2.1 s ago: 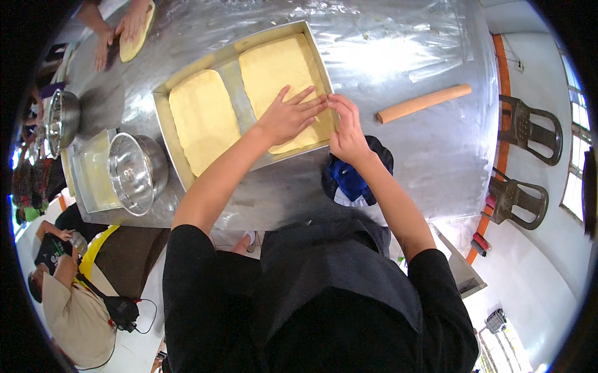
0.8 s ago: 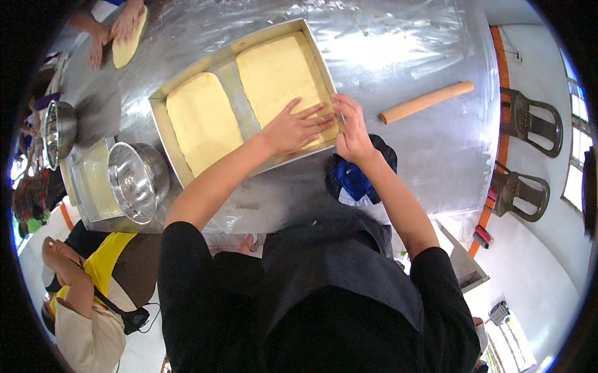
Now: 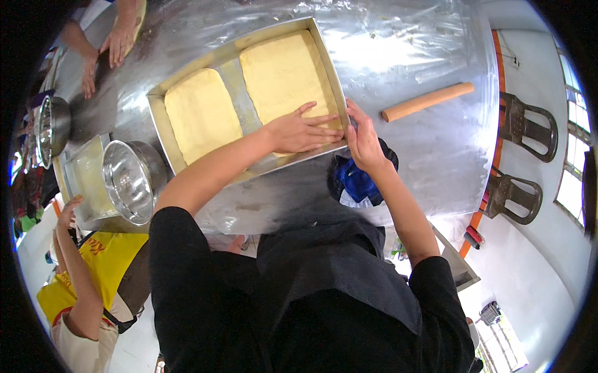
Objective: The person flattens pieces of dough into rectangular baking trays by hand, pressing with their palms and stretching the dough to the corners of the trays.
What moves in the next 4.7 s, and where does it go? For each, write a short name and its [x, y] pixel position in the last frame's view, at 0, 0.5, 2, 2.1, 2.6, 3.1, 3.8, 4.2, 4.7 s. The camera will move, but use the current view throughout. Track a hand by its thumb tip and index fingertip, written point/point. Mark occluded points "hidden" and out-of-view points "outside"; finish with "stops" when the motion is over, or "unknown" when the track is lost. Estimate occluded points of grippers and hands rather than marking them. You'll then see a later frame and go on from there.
wide rectangular dough sheet: [286, 88] [286, 87] [295, 91] [291, 93] [291, 94] [295, 89] [302, 80] [297, 81] [295, 93]
left hand: [321, 150]/[339, 141] [320, 147]/[340, 140] [303, 83]/[277, 58] [297, 82]/[271, 59] [274, 79]/[248, 67] [289, 79]/[262, 66] [298, 72]/[270, 60] [295, 78]/[273, 64] [252, 82]/[241, 69]
right hand: [351, 125]/[348, 109] [350, 126]/[347, 106] [356, 122]/[354, 105] [346, 116]/[346, 94] [299, 99]/[295, 72] [297, 98]/[294, 72] [303, 94]/[301, 64] [304, 93]/[301, 66] [299, 98]/[292, 73]

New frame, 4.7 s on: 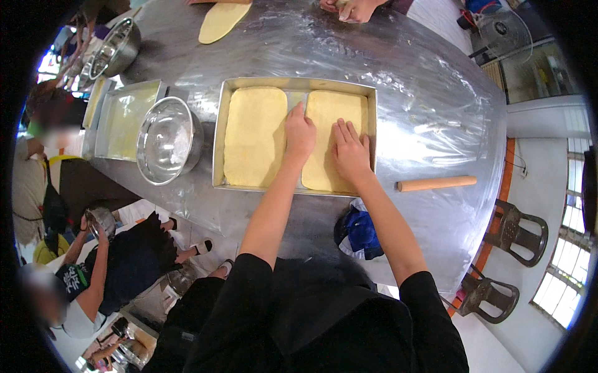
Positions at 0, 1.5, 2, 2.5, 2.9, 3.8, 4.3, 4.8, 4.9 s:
wide rectangular dough sheet: [335, 141] [337, 141] [284, 188] [284, 188] [284, 188] hidden hidden hidden hidden
black battery pack with cable and barcode label: hidden hidden hidden hidden hidden hidden [71, 225] [86, 221] [85, 226]
left hand: [304, 118]/[301, 104] [306, 145]/[303, 137] [154, 279]/[164, 268] [88, 346]/[79, 333] [59, 288]/[53, 267] [62, 228]/[62, 230] [76, 235]/[77, 234] [84, 217]/[88, 228] [83, 224]/[88, 233]
right hand: [336, 147]/[338, 125] [324, 158]/[324, 151] [227, 279]/[220, 269] [72, 331]/[57, 305] [36, 257]/[30, 240] unknown

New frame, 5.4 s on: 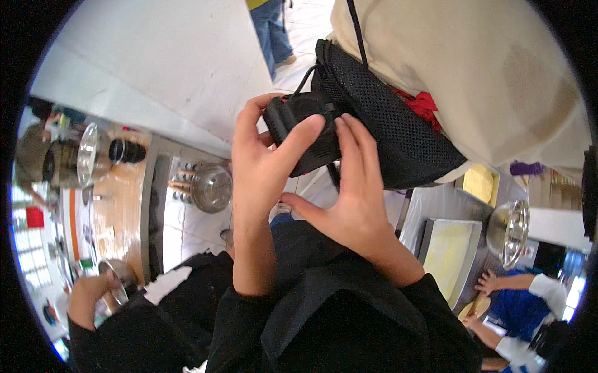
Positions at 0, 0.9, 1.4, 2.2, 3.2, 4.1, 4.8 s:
black battery pack with cable and barcode label: [301, 131] [351, 72] [341, 92] [390, 145] [362, 112] [379, 131] [350, 106]
left hand: [316, 123]/[284, 96] [368, 101]/[337, 62] [343, 110]/[321, 68] [340, 107]/[346, 88] [314, 107]/[309, 91] [345, 140]/[352, 108] [324, 118]/[324, 83]
right hand: [297, 189]/[342, 120] [393, 148]/[391, 126] [372, 176]/[391, 133] [394, 175]/[415, 124] [367, 130]/[362, 94] [428, 122]/[421, 104] [404, 111]/[397, 99]

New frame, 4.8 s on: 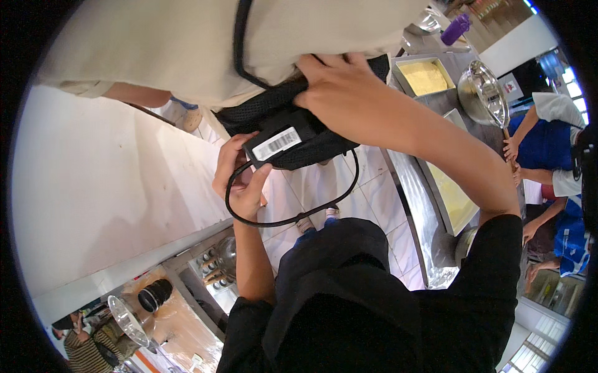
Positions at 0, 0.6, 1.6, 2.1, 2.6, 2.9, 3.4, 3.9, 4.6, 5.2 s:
black battery pack with cable and barcode label: [278, 141] [269, 142] [301, 153] [305, 125] [314, 120] [321, 129] [313, 120] [313, 120] hidden hidden
left hand: [268, 164]/[243, 138] [258, 166]/[235, 133] [285, 181]/[274, 171] [289, 154]/[266, 122] [300, 142]/[278, 119] [303, 150]/[271, 127] [281, 178]/[250, 171] [267, 164]/[260, 156] [203, 171]/[193, 157] [248, 167]/[243, 163]
right hand: [319, 106]/[306, 99] [290, 103]/[288, 103] [340, 104]/[319, 92] [336, 97]/[328, 82] [385, 122]/[386, 118] [401, 137]/[394, 134] [390, 104]/[385, 94] [351, 154]/[366, 169] [271, 180]/[291, 178] [282, 177]/[285, 170]

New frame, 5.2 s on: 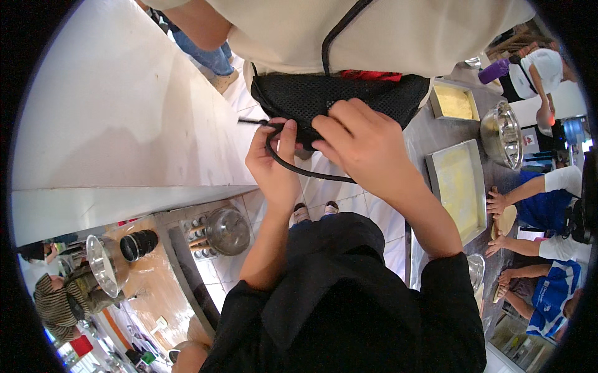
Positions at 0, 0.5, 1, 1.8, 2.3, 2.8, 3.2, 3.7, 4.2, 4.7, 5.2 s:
rounded rectangular dough sheet: hidden hidden [463, 304] [463, 304] [457, 300] [452, 292] stops
left hand: [291, 126]/[286, 122] [271, 126]/[240, 114] [342, 258]/[331, 266] [470, 309]/[471, 309] [463, 305]/[473, 294] [464, 295]/[474, 283] [466, 295]/[474, 284] [465, 285]/[472, 277] [467, 284]/[473, 274] [468, 285]/[476, 274] [463, 294]/[472, 285]
right hand: [328, 141]/[333, 135] [334, 139]/[328, 122] [402, 243]/[416, 232] [452, 332]/[454, 331] [450, 341]/[451, 340] [439, 351]/[440, 349] [448, 344]/[452, 342] [464, 289]/[473, 284] [467, 289]/[473, 284] [466, 291]/[473, 288] [465, 317]/[475, 317]

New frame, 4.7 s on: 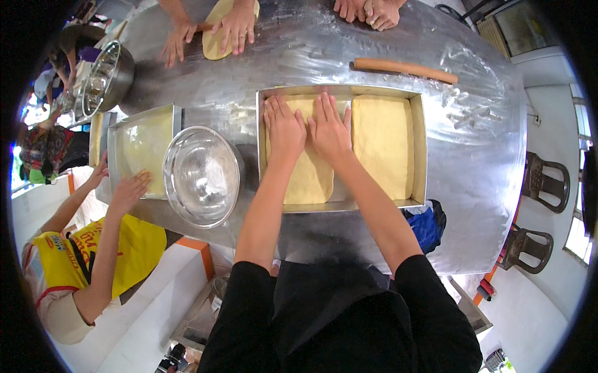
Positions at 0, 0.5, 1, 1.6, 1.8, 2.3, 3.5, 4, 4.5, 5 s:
deep rectangular metal baking tray: [342, 148] [342, 148] [340, 142] [342, 135] [343, 137] [343, 133] [343, 134] [343, 136] [344, 137] [359, 161]
rounded rectangular dough sheet: [300, 150] [298, 148] [298, 143] [298, 134] [300, 133] [301, 130] [301, 132] [301, 132] [308, 135] [320, 158]
left hand: [299, 115]/[280, 97] [315, 128]/[304, 104] [321, 130]/[316, 105] [332, 109]/[325, 86] [332, 109]/[330, 88] [334, 110]/[336, 88] [312, 180]/[328, 139] [326, 175]/[331, 135] [332, 192]/[335, 170] [346, 221]/[343, 203]
right hand: [310, 121]/[319, 99] [363, 140]/[385, 112] [417, 179]/[429, 158] [414, 181]/[423, 160] stops

